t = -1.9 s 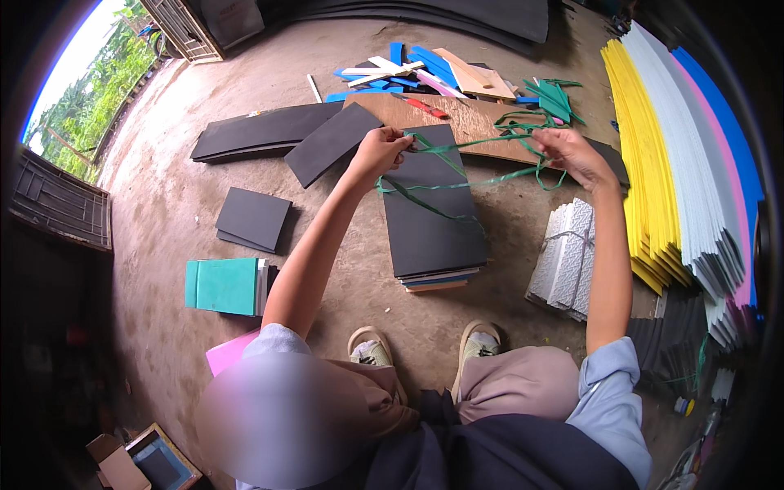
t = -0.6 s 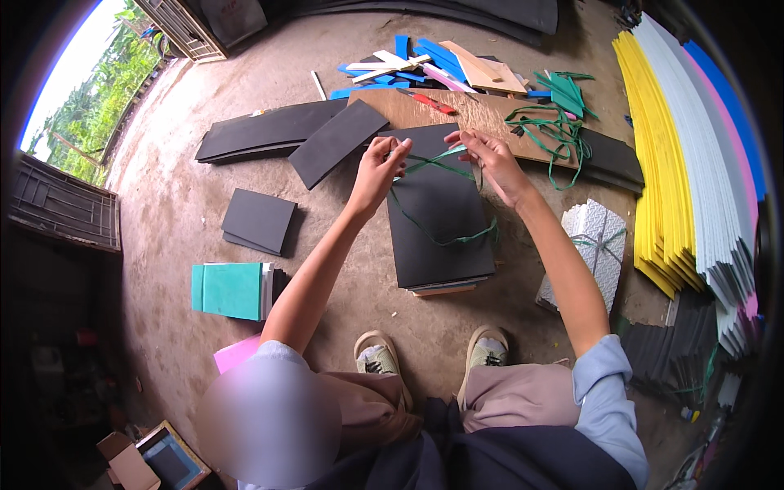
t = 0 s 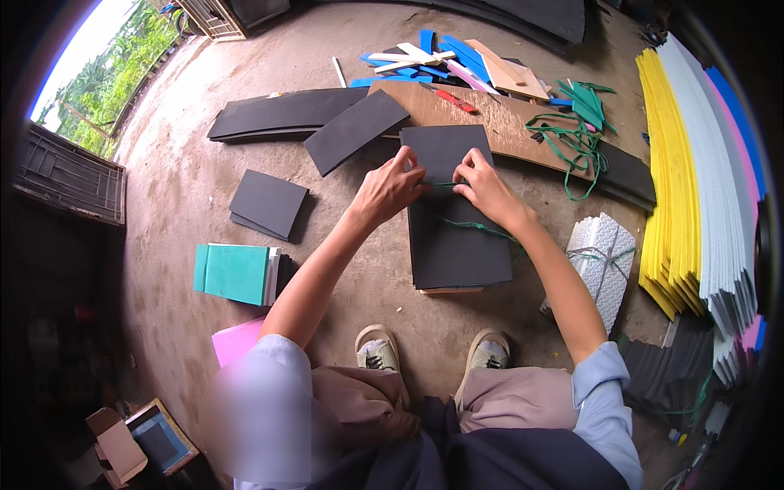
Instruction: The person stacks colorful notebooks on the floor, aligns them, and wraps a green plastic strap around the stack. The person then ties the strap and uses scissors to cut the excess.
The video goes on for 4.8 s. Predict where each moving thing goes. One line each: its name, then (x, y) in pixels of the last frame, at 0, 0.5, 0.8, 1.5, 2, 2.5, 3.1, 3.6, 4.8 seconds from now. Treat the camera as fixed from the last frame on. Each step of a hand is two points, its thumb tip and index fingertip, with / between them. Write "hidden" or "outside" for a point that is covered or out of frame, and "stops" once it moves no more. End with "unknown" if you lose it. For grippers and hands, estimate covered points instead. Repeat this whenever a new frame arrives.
stack of colorful foam sheets: (456, 208) (456, 208) (456, 208) (457, 213) (452, 209) (437, 206) stops
green plastic strap: (443, 186) (444, 182) (450, 187) (452, 168) (450, 164) (439, 172) (417, 202) (417, 202) (445, 197)
left hand: (426, 188)/(418, 177) (438, 189)/(429, 180) (455, 191)/(439, 192) (442, 160)/(437, 172) (464, 150)/(454, 161) (453, 156)/(431, 160) (395, 206)/(378, 156) (397, 210)/(366, 171) (415, 183)/(395, 191)
right hand: (458, 190)/(460, 180) (466, 180)/(469, 175) (466, 189)/(468, 183) (465, 167)/(471, 177) (471, 167)/(471, 189) (443, 175)/(440, 197) (518, 201)/(523, 184) (503, 197)/(522, 172) (497, 207)/(503, 215)

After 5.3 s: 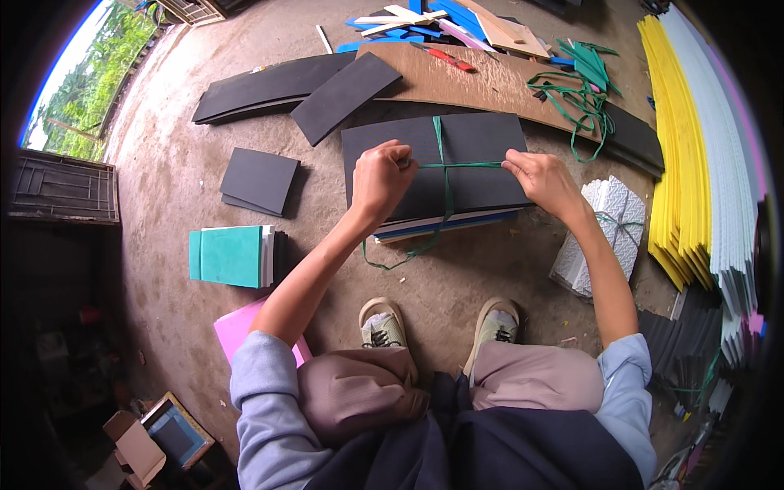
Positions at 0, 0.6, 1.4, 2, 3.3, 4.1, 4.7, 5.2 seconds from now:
stack of colorful foam sheets: (437, 174) (436, 175) (443, 174) (443, 174) (443, 174) (442, 172) (443, 190) (441, 177)
green plastic strap: (445, 165) (444, 174) (451, 173) (448, 166) (446, 171) (445, 170) (450, 193) (442, 177)
left hand: (412, 160)/(398, 165) (383, 175)/(374, 185) (361, 168)/(351, 186) (406, 149)/(392, 156) (372, 157)/(356, 171) (342, 174)/(335, 180) (343, 186)/(335, 206) (354, 213)/(366, 217)
right hand: (508, 168)/(518, 168) (524, 160)/(529, 167) (556, 142)/(552, 159) (492, 119)/(502, 126) (544, 140)/(569, 151) (548, 146)/(556, 152) (531, 171)/(523, 176) (528, 182)/(516, 194)

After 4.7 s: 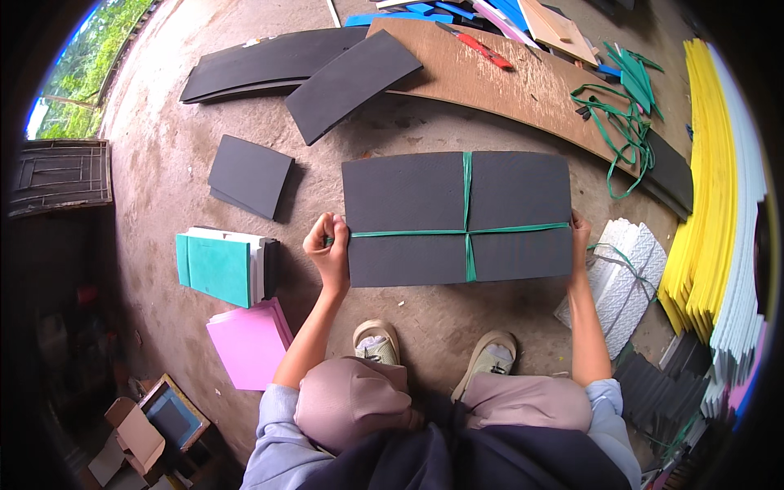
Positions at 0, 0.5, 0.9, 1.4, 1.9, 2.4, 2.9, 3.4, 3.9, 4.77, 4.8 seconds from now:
stack of colorful foam sheets: (458, 219) (457, 196) (455, 193) (455, 189) (444, 203) (432, 182) (433, 198) (438, 228) stops
green plastic strap: (467, 232) (459, 201) (457, 196) (460, 190) (446, 162) (437, 178) (441, 192) (456, 213) (460, 228) (456, 211) (456, 211)
left hand: (338, 214)/(328, 240) (352, 233)/(366, 235) (365, 242)/(372, 238) (371, 242)/(379, 241) (353, 249)/(367, 256) (339, 247)/(340, 253) (356, 250)/(351, 244) (333, 189)/(334, 200) (339, 179)/(333, 186) (414, 207)/(404, 213) (410, 204)/(405, 211)
right hand: (561, 207)/(550, 209) (556, 218)/(539, 226) (527, 236)/(518, 237) (524, 234)/(515, 235) (530, 240)/(519, 241) (534, 214)/(541, 213) (528, 218)/(538, 211) (538, 185)/(554, 199) (556, 165)/(565, 185) (471, 191)/(478, 199) (474, 189)/(479, 198)

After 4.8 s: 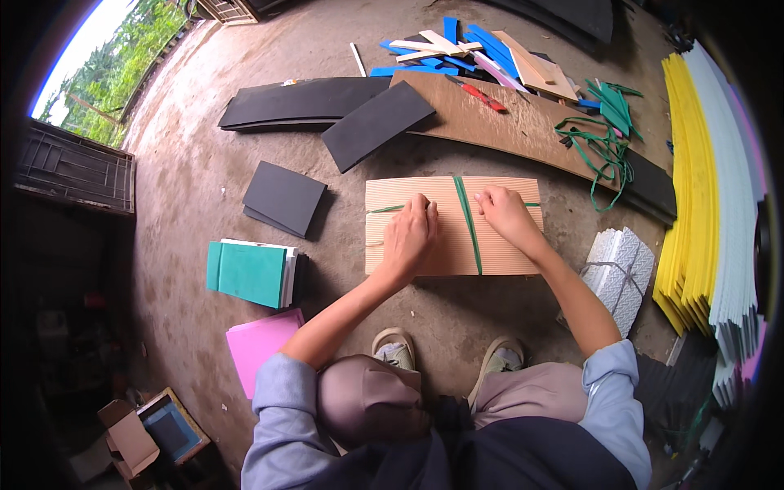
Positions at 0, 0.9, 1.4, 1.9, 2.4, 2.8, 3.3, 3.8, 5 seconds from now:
green plastic strap: (466, 212) (464, 207) (471, 207) (472, 200) (462, 200) (462, 206) (466, 207) (464, 208) (464, 190)
left hand: (432, 202)/(426, 211) (438, 197)/(435, 204) (448, 207)/(445, 207) (456, 209)/(451, 208) (454, 205)/(454, 210) (462, 220)/(451, 225) (467, 218)/(461, 221) (467, 219)/(460, 220) (443, 181)/(451, 188)
right hand: (478, 195)/(482, 205) (476, 204)/(476, 201) (475, 214)/(478, 210) (478, 202)/(486, 206) (462, 198)/(464, 204) (467, 200)/(460, 199) (475, 197)/(468, 201) (473, 201)/(475, 201) (470, 184)/(467, 187)

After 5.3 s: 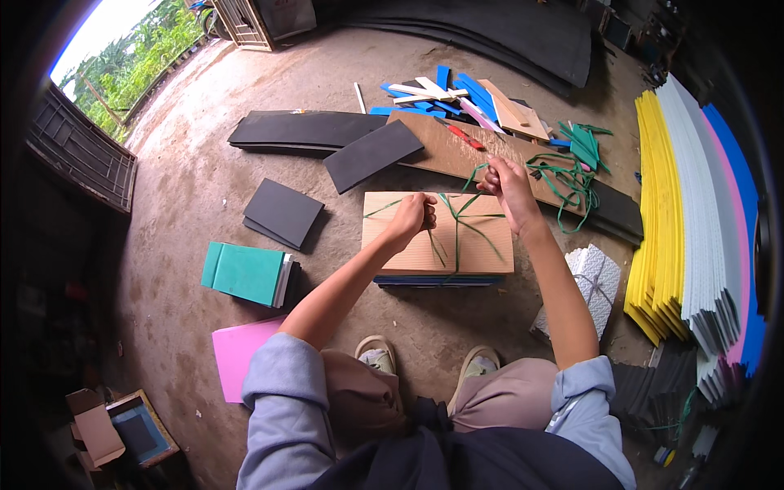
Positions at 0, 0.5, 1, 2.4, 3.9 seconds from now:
left hand: (423, 196)/(435, 205) (418, 194)/(422, 206) (418, 190)/(424, 204) (440, 206)/(446, 216) (442, 206)/(457, 203)
right hand: (485, 160)/(487, 172) (545, 148)/(557, 142) (465, 197)/(478, 194) (472, 199)/(465, 212) (471, 209)/(472, 200)

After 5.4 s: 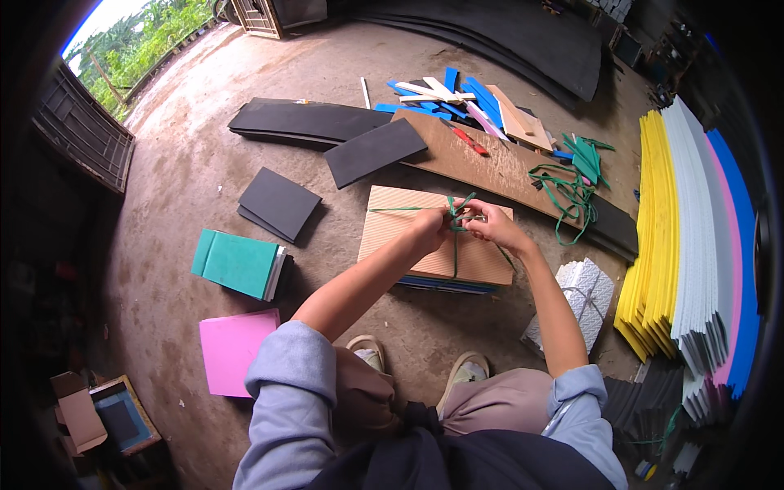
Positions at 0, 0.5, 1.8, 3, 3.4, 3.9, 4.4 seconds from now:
left hand: (443, 205)/(459, 206) (443, 201)/(459, 209) (432, 185)/(426, 203) (437, 215)/(440, 229) (434, 218)/(427, 222) (442, 215)/(440, 217) (444, 213)/(442, 218)
right hand: (465, 218)/(456, 211) (467, 196)/(462, 205) (477, 222)/(481, 217) (448, 226)/(448, 217) (445, 223)/(446, 219) (448, 215)/(451, 210) (453, 217)/(454, 215)

